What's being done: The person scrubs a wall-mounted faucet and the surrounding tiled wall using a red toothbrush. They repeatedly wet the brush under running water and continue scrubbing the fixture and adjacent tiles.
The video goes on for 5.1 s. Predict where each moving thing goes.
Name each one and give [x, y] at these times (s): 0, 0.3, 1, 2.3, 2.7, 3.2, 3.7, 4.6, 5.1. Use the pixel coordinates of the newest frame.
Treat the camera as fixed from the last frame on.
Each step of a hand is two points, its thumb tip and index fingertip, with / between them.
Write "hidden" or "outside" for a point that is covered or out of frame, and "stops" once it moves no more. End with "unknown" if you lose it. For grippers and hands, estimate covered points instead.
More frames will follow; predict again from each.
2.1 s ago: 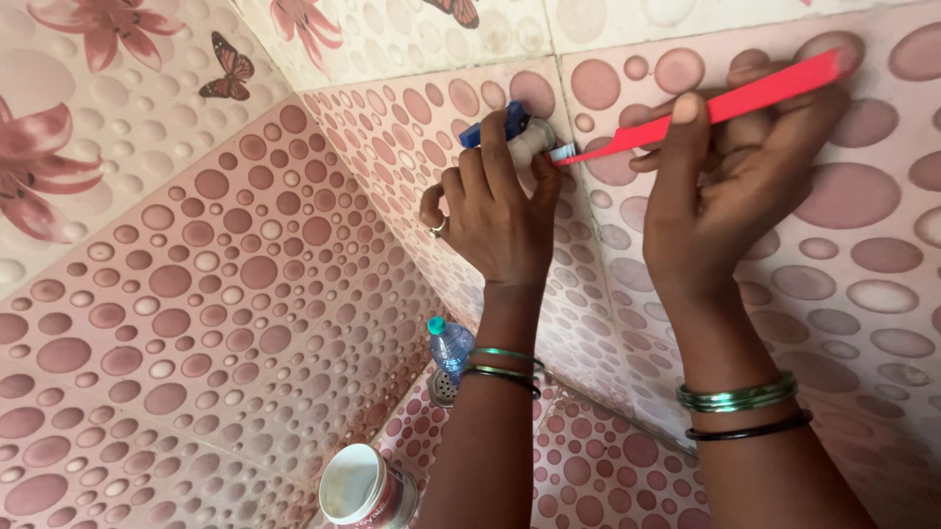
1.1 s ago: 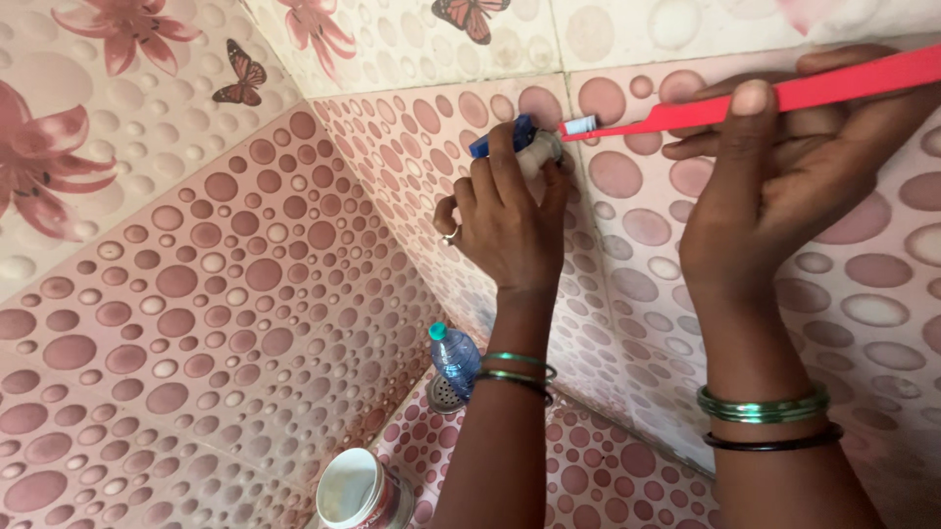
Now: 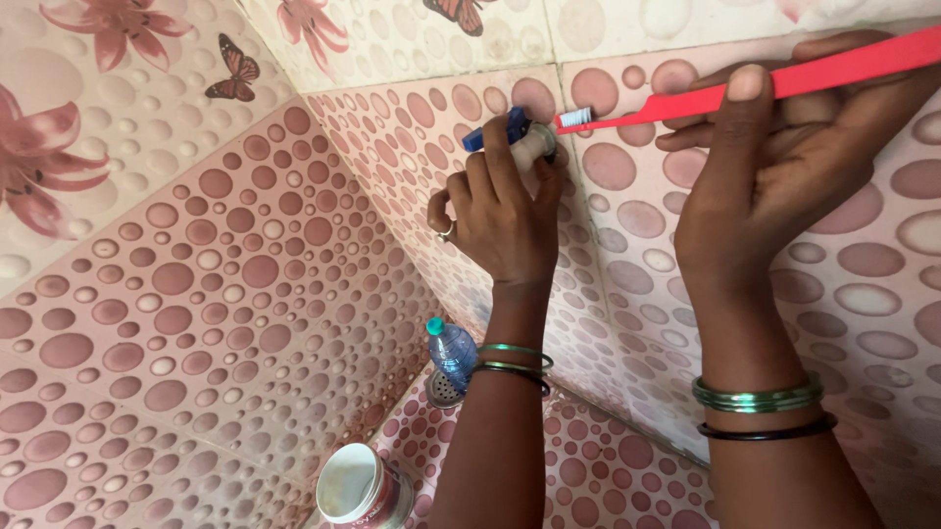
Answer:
red toothbrush: [762, 88] [749, 91] [751, 97] [752, 91] stops
left hand: [536, 156]/[495, 118] [533, 153]/[492, 117] [522, 169]/[498, 122] [513, 177]/[499, 129] [521, 178]/[496, 166] [527, 180]/[492, 167] [525, 178]/[494, 164] [526, 176]/[505, 167] [531, 174]/[505, 171]
right hand: [743, 124]/[873, 41] [739, 127]/[871, 45] [742, 119]/[883, 47] [747, 103]/[860, 42] [741, 94]/[834, 53] [740, 113]/[846, 60] [736, 125]/[853, 61] [738, 84]/[815, 57] [737, 85]/[816, 54]

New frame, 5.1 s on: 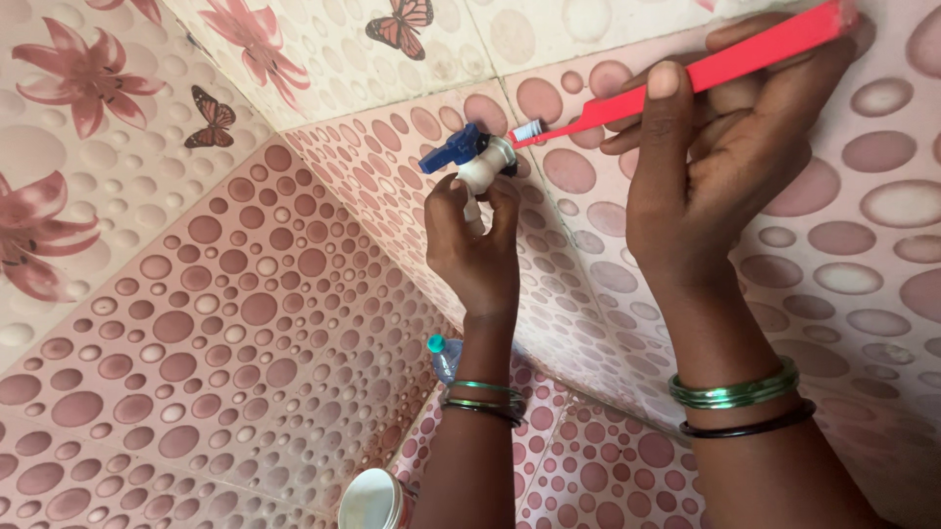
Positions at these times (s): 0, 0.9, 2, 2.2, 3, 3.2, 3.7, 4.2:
red toothbrush: [679, 82] [681, 80] [548, 212] [535, 207] [526, 201] stops
left hand: [495, 187]/[466, 188] [492, 190]/[464, 186] [477, 219]/[454, 170] [473, 225]/[461, 170] [470, 226]/[453, 168] stops
right hand: [666, 80]/[746, 38] [665, 76]/[738, 42] [506, 191]/[511, 188] [501, 186]/[504, 153] [501, 189]/[494, 156] [502, 190]/[498, 153] [509, 183]/[500, 156] [501, 183]/[495, 150]

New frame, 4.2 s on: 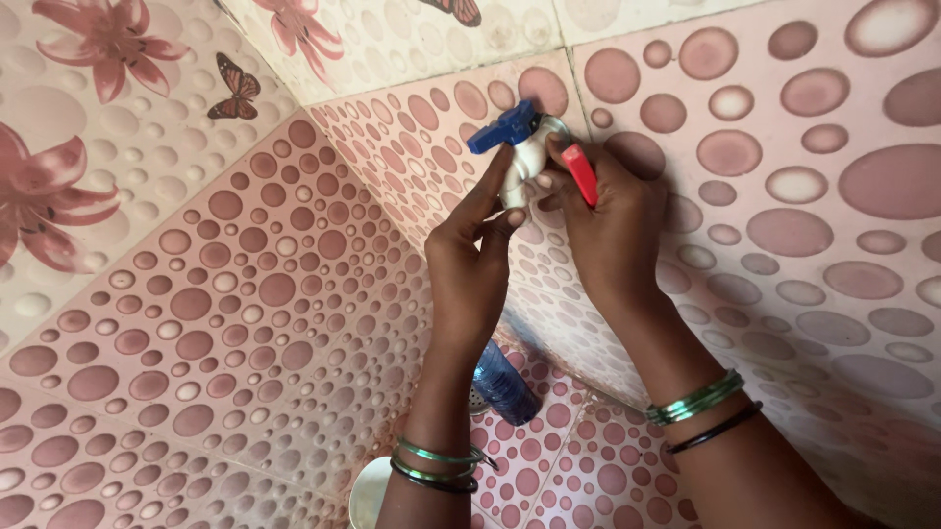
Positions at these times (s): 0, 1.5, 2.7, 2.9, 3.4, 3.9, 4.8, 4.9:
red toothbrush: [585, 185] [582, 182] [587, 175] [580, 175] [573, 184] [547, 264] [479, 442] [481, 441]
white plastic tub: [369, 495] [369, 495] [369, 495] [369, 495] [369, 495] [417, 487] [461, 480] [467, 481]
left hand: [516, 214]/[502, 147] [517, 210]/[498, 144] [516, 209]/[500, 141] [515, 210]/[497, 143] [511, 213]/[491, 146] [521, 292]/[495, 217] [470, 440]/[469, 419] [465, 441]/[466, 421]
right hand: [554, 168]/[550, 133] [547, 167]/[548, 135] [548, 165]/[548, 134] [549, 166]/[546, 135] [553, 180]/[544, 139] [525, 241]/[525, 231] [487, 457]/[483, 427] [492, 454]/[484, 428]

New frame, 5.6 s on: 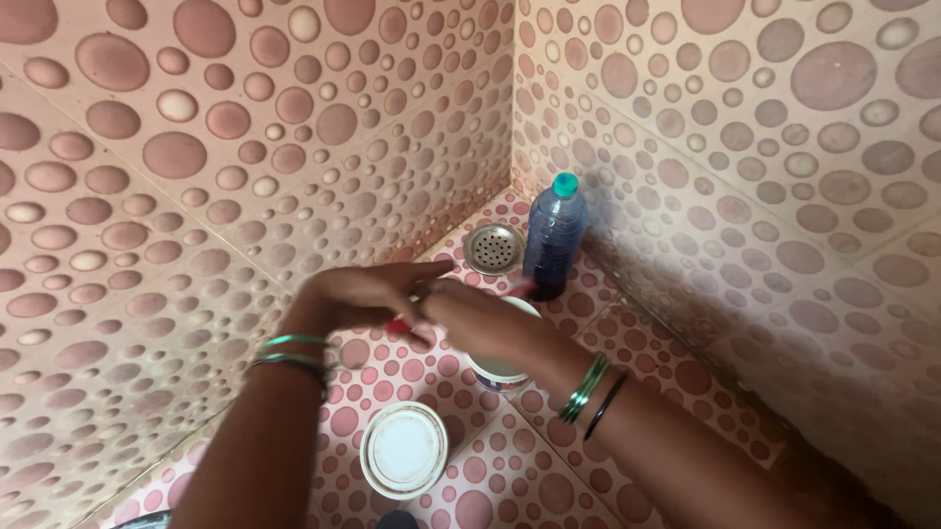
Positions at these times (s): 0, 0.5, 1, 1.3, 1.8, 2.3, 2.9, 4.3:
red toothbrush: [419, 319] [408, 313] [425, 316] [432, 311] [647, 198] outside [868, 46] outside
left hand: [420, 325]/[455, 269] [415, 280]/[424, 292] [439, 286]/[448, 293] [448, 282]/[459, 282] [672, 152]/[686, 151] outside outside/[928, 7] outside
right hand: [429, 328]/[422, 328] [431, 328]/[419, 313] [486, 359]/[489, 362] [475, 313]/[488, 320] [671, 96]/[702, 106] outside outside outside

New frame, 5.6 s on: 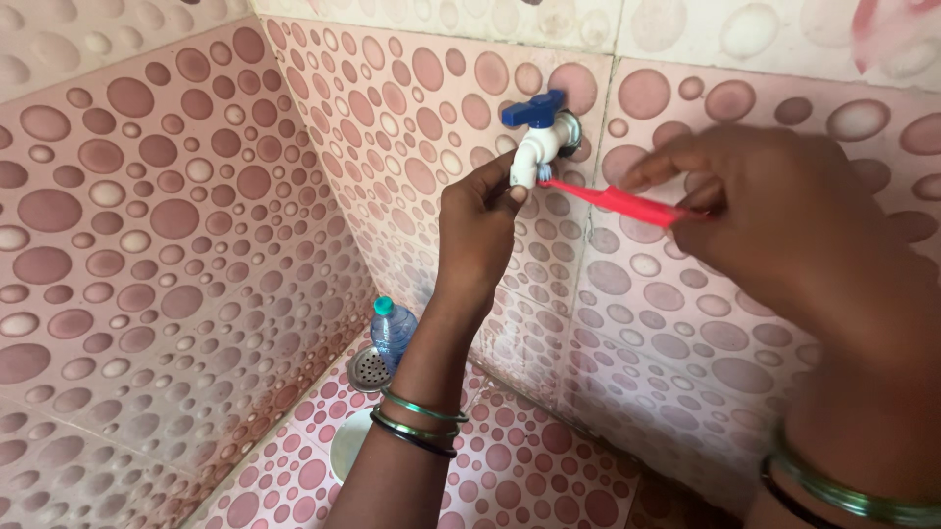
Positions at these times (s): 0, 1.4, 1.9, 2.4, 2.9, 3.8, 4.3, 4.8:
red toothbrush: [654, 212] [602, 107] [597, 100] [599, 125] [636, 117] [646, 122] [648, 131] [661, 128]
left hand: [524, 191]/[527, 154] [501, 196]/[522, 143] [502, 193]/[521, 141] [506, 191]/[522, 142] [511, 189]/[520, 141] stops
right hand: [673, 233]/[649, 186] [546, 139]/[558, 123] [543, 134]/[557, 118] [543, 142]/[547, 129] [572, 137]/[579, 130] [575, 141]/[582, 134] [575, 139]/[586, 131] [587, 138]/[599, 128]

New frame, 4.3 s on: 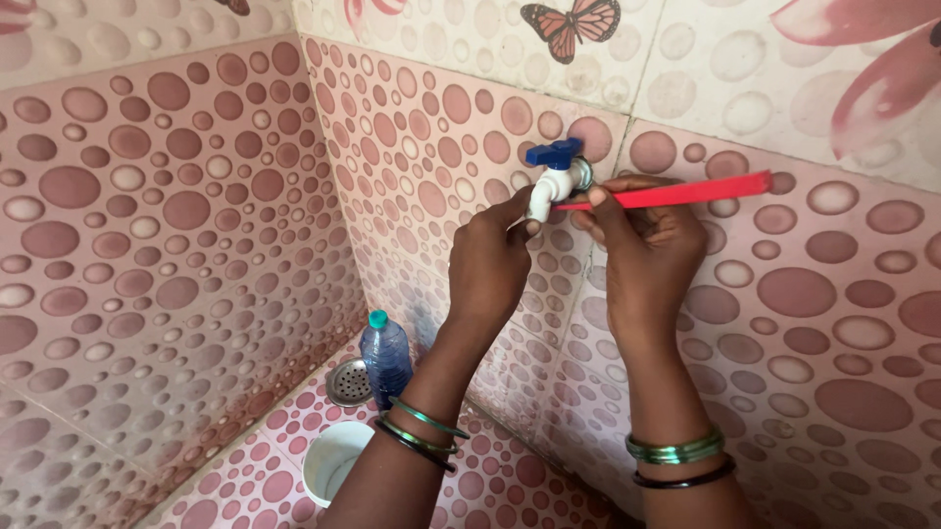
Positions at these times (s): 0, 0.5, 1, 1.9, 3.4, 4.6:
red toothbrush: [659, 195] [670, 194] [663, 199] [657, 208] [684, 194] [656, 205]
right hand: [594, 193]/[604, 187] [605, 193]/[616, 186] [604, 189]/[613, 185] [602, 197]/[611, 188] [624, 191]/[631, 186] [613, 188]/[621, 182]

